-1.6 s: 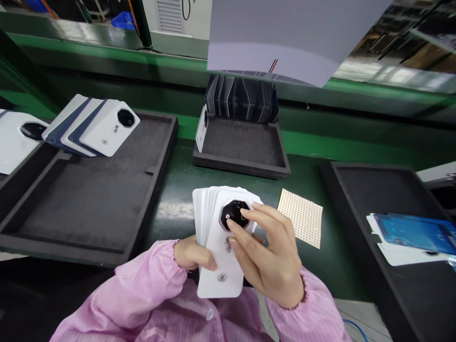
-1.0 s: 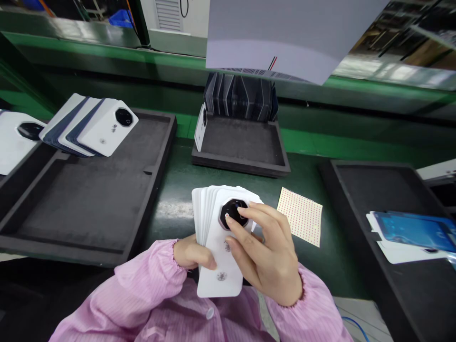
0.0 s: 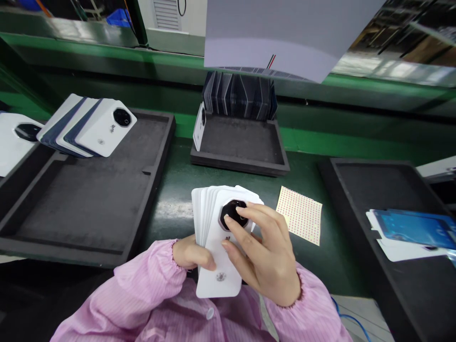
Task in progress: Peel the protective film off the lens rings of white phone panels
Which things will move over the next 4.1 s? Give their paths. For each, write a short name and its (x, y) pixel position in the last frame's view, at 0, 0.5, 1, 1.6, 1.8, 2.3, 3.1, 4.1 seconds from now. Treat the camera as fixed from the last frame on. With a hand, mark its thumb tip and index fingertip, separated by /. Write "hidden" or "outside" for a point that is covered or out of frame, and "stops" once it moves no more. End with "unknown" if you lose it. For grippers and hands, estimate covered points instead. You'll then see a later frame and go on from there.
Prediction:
fanned stack of white phone panels: (213, 237) (213, 238) (214, 238) (215, 242) (215, 242) (215, 241) (212, 227) (207, 241)
white phone panel: (225, 243) (225, 244) (224, 242) (224, 241) (223, 238) (223, 236) (242, 255) (223, 272)
clear protective lens film: (234, 214) (235, 215) (254, 211) (256, 235) (256, 241) (251, 250) hidden (225, 250)
left hand: (210, 270)/(235, 265) (211, 270)/(235, 260) (209, 267)/(246, 247) (208, 270)/(254, 244) (209, 269)/(254, 241) (209, 270)/(253, 243) (219, 238)/(237, 232) (216, 219)/(247, 258)
right hand: (229, 238)/(226, 222) (228, 238)/(226, 222) (250, 241)/(246, 225) (274, 244)/(265, 233) (276, 244)/(267, 238) (271, 241)/(268, 247) (271, 252)/(263, 258) (232, 234)/(232, 243)

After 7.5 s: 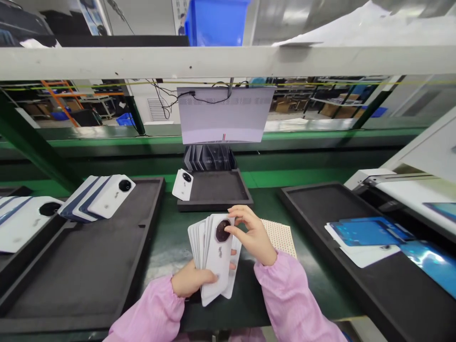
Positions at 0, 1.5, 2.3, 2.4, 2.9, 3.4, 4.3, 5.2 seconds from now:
clear protective lens film: (223, 230) (241, 227) (243, 225) (243, 225) (234, 230) (228, 233) (234, 224) hidden
left hand: (217, 282)/(232, 259) (210, 287)/(239, 258) (212, 285)/(241, 258) (212, 285)/(241, 258) (214, 287)/(241, 258) (217, 288)/(242, 260) (218, 290)/(241, 262) (213, 288)/(235, 259)
right hand: (227, 227)/(228, 219) (252, 218)/(259, 210) (254, 218)/(261, 209) (254, 218)/(262, 208) (248, 224)/(254, 212) (243, 230)/(246, 215) (236, 220)/(235, 216) (231, 225)/(231, 223)

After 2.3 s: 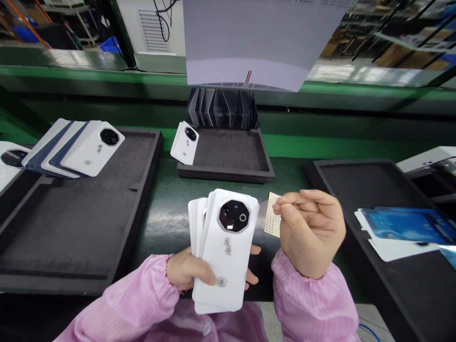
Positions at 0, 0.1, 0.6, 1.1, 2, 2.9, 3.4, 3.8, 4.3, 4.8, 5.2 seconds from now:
fanned stack of white phone panels: (220, 252) (220, 251) (221, 251) (222, 251) (215, 253) (217, 246) (217, 246) (210, 242) (217, 247) stops
white phone panel: (227, 249) (227, 249) (229, 249) (230, 248) (234, 240) hidden hidden hidden hidden hidden hidden
white phone panel: hidden hidden hidden hidden hidden (226, 245) (225, 245) (216, 239) (222, 247) (226, 248) (226, 246)
clear protective lens film: (265, 213) (266, 213) (251, 219) (242, 222) (246, 205) hidden hidden hidden hidden hidden hidden
clear protective lens film: hidden hidden hidden hidden hidden (238, 219) (237, 218) (254, 231) (264, 218) (244, 220) (240, 221)
left hand: (213, 287)/(252, 249) (214, 286)/(252, 248) (216, 286)/(252, 248) (219, 286)/(252, 248) (220, 287)/(250, 250) (213, 279)/(242, 246) (213, 275)/(241, 249) (201, 272)/(239, 239) (203, 282)/(248, 251) (208, 284)/(248, 251) (209, 281)/(247, 248)
right hand: (285, 205)/(305, 195) (286, 205)/(306, 194) (274, 213)/(294, 201) (264, 219)/(279, 203) (251, 200)/(249, 193) (245, 208)/(246, 204) (246, 215)/(247, 222) (270, 215)/(283, 205) (286, 204)/(302, 193) (262, 213)/(277, 198) (259, 215)/(272, 198)

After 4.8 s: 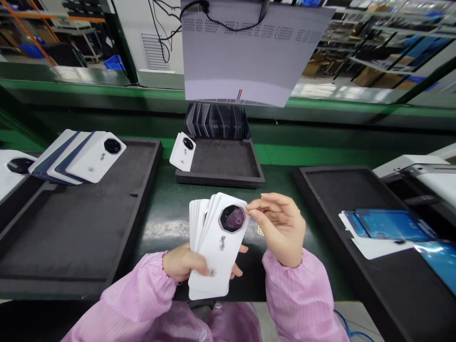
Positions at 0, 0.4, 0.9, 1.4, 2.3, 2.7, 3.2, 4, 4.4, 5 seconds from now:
fanned stack of white phone panels: (214, 246) (214, 246) (214, 245) (214, 244) (213, 245) (212, 244) (206, 242) (213, 249) (209, 242) (208, 245)
white phone panel: (221, 245) (221, 244) (221, 243) (220, 242) (220, 242) (219, 242) (289, 198) hidden hidden hidden
white phone panel: hidden hidden hidden hidden hidden hidden (211, 239) (221, 245) (214, 239) (213, 241)
clear protective lens film: (237, 219) (233, 219) (231, 217) (229, 216) (229, 216) (227, 214) (309, 190) hidden hidden hidden
clear protective lens film: hidden hidden hidden hidden hidden hidden hidden (230, 219) (224, 215) (256, 217)
left hand: (205, 278)/(241, 248) (206, 275)/(240, 246) (207, 273)/(240, 245) (206, 274)/(238, 244) (205, 274)/(238, 245) (207, 273)/(237, 243) (197, 270)/(233, 241) (207, 281)/(235, 250) (204, 265)/(231, 245) (198, 274)/(237, 243)
right hand: (252, 211)/(264, 197) (250, 214)/(259, 197) (248, 213)/(259, 196) (245, 213)/(255, 195) (246, 213)/(258, 197) (234, 214)/(242, 193) (308, 185)/(299, 189) (236, 211)/(239, 207) (235, 225)/(235, 232) (275, 208)/(286, 197)

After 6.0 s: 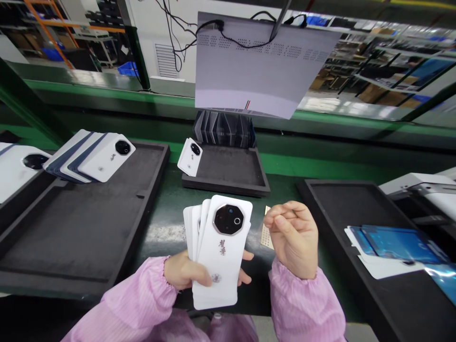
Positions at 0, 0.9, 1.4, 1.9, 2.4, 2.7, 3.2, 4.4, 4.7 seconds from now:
fanned stack of white phone panels: (216, 253) (216, 249) (215, 251) (215, 250) (215, 254) (207, 249) (215, 253) stops
white phone panel: (222, 251) (222, 248) (222, 248) (222, 248) (224, 249) (281, 203) hidden hidden hidden
clear protective lens film: (259, 228) (255, 225) (228, 221) (228, 219) (230, 216) (299, 196) hidden hidden hidden
clear protective lens film: hidden hidden hidden hidden hidden hidden (228, 222) (256, 239) (255, 234)
left hand: (209, 290)/(246, 256) (210, 286)/(244, 252) (209, 287)/(243, 254) (209, 284)/(242, 252) (214, 283)/(242, 250) (204, 277)/(236, 249) (211, 284)/(238, 262) (205, 284)/(243, 268) (204, 285)/(243, 271)
right hand: (277, 216)/(286, 208) (274, 214)/(287, 206) (245, 216)/(250, 203) (242, 215)/(243, 203) (233, 213)/(235, 198) (298, 195)/(288, 195) (247, 216)/(246, 212) (270, 223)/(276, 212) (270, 217)/(277, 209)

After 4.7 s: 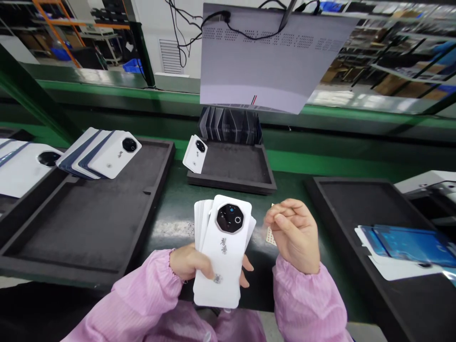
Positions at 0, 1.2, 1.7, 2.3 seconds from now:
right hand: (276, 214)/(283, 205) (268, 216)/(275, 207) (268, 217)/(275, 209) (265, 223)/(275, 212)

